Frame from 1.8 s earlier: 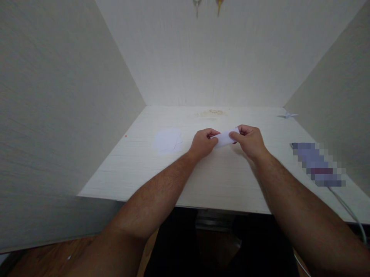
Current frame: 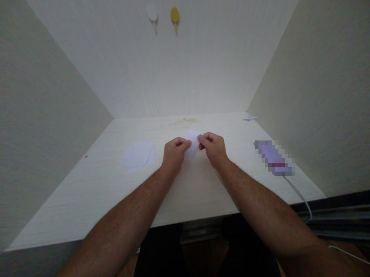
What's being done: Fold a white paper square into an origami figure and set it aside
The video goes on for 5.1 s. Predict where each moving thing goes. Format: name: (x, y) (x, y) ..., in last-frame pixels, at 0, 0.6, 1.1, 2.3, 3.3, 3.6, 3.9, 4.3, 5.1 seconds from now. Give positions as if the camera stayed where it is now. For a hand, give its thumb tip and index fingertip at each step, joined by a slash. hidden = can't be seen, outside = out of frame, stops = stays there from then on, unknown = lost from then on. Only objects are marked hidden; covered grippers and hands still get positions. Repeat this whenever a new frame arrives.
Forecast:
folded white paper: (193, 144) (193, 146) (191, 145) (187, 142) (194, 146) (195, 146) (194, 148) (192, 156) (191, 158)
left hand: (191, 141)/(188, 146) (192, 142)/(188, 147) (190, 140)/(187, 146) (183, 137)/(181, 143) (191, 142)/(188, 148) (192, 143)/(189, 149) (193, 144)/(189, 149) (195, 143)/(191, 145) (193, 147)/(190, 148)
right hand: (198, 135)/(200, 143) (201, 133)/(201, 139) (192, 141)/(199, 146) (188, 152)/(193, 157) (197, 140)/(201, 145) (200, 140)/(202, 144) (202, 137)/(203, 142) (194, 143)/(197, 147) (193, 150)/(195, 154)

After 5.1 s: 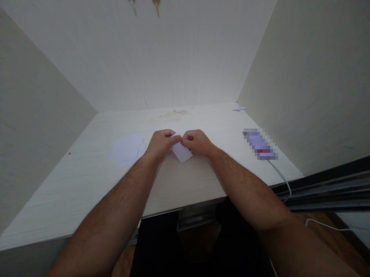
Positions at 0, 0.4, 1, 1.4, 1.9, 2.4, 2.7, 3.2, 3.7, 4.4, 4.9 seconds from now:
folded white paper: (181, 149) (174, 141) (174, 137) (175, 133) (178, 146) (178, 147) (175, 140) (177, 139) (175, 144) (179, 142) (183, 142)
left hand: (182, 138)/(179, 139) (170, 129)/(166, 132) (169, 127)/(165, 131) (181, 132)/(180, 131) (177, 132)/(174, 133) (176, 132)/(175, 131) (175, 130)/(173, 131) (176, 133)/(175, 134) (179, 135)/(177, 137) (178, 136)/(178, 134) (180, 137)/(180, 136)
right hand: (182, 142)/(184, 145) (184, 142)/(185, 145) (187, 134)/(185, 131) (184, 130)/(180, 129) (186, 144)/(177, 141) (181, 151)/(174, 149) (178, 146)/(176, 147) (180, 139)/(182, 142) (177, 145)/(181, 148) (181, 138)/(185, 141) (183, 137)/(187, 139)

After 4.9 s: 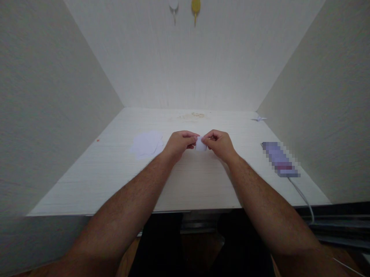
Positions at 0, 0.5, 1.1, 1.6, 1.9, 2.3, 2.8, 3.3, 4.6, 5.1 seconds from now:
left hand: (199, 139)/(199, 138) (199, 140)/(199, 139) (200, 139)/(201, 139) (201, 138)/(200, 140) (196, 135)/(196, 137) (197, 134)/(197, 136) (195, 133)/(195, 135) (196, 134)/(195, 136) (190, 133)/(190, 135) (194, 134)/(194, 137)
right hand: (202, 139)/(205, 141) (202, 139)/(205, 142) (203, 139)/(206, 142) (202, 138)/(205, 142) (199, 139)/(203, 137) (199, 137)/(202, 138) (202, 134)/(203, 138) (199, 137)/(202, 140) (199, 144)/(201, 150) (203, 136)/(204, 145)

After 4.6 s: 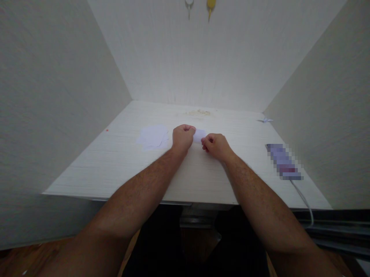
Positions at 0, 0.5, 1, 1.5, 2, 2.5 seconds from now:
left hand: (195, 129)/(195, 131) (199, 130)/(198, 133) (202, 131)/(201, 134) (198, 129)/(197, 130) (201, 131)/(200, 132) (202, 133)/(202, 135)
right hand: (202, 140)/(204, 146) (207, 132)/(207, 141) (207, 130)/(209, 138) (204, 134)/(207, 139) (209, 133)/(209, 137) (203, 136)/(208, 142)

